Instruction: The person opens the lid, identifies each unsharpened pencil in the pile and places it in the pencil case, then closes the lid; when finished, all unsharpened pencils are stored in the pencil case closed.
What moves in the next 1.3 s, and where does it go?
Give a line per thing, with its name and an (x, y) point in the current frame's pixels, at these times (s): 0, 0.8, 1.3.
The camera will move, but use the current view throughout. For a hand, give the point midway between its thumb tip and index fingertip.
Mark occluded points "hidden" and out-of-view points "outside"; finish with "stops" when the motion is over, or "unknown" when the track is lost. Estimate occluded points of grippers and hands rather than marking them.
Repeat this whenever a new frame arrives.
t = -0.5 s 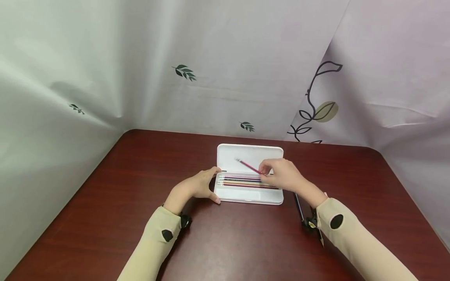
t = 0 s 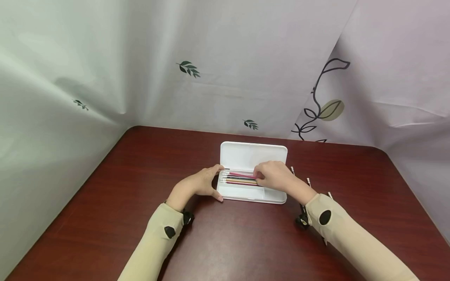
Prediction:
left hand: (220, 186) (215, 171) (227, 145)
right hand: (255, 181) (271, 164) (275, 150)

